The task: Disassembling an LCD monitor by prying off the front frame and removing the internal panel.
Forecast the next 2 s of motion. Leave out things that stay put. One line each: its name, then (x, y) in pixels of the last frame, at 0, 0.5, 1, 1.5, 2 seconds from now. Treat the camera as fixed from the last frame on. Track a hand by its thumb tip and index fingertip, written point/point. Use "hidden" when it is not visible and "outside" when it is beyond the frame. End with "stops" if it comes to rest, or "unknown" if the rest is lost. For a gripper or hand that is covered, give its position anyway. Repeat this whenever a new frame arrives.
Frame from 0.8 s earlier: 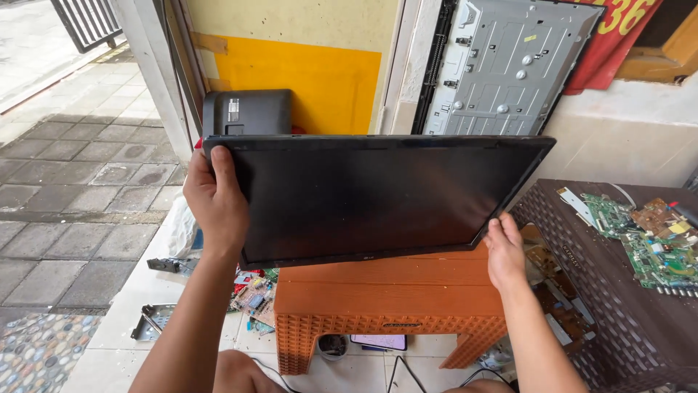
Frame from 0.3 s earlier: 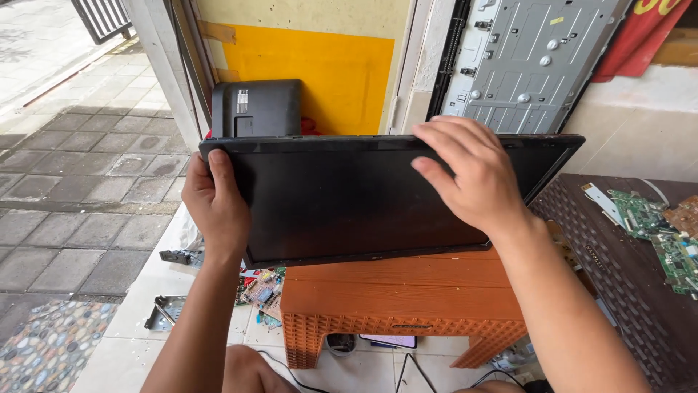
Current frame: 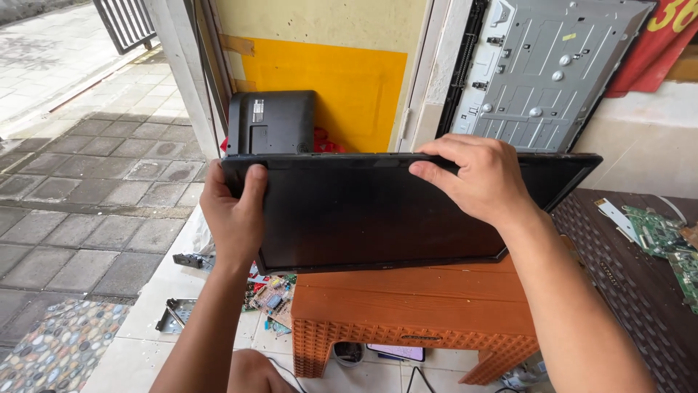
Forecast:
black-framed LCD monitor panel: (395, 212) (391, 220) (385, 224) (397, 251) (356, 300)
left hand: (259, 163)/(252, 173) (326, 184)/(303, 176) (263, 193)/(238, 174) (248, 297)/(250, 276) (311, 379)/(306, 379)
right hand: (414, 162)/(418, 155) (424, 183)/(423, 170) (553, 174)/(554, 158) (639, 175)/(608, 198) (466, 189)/(452, 192)

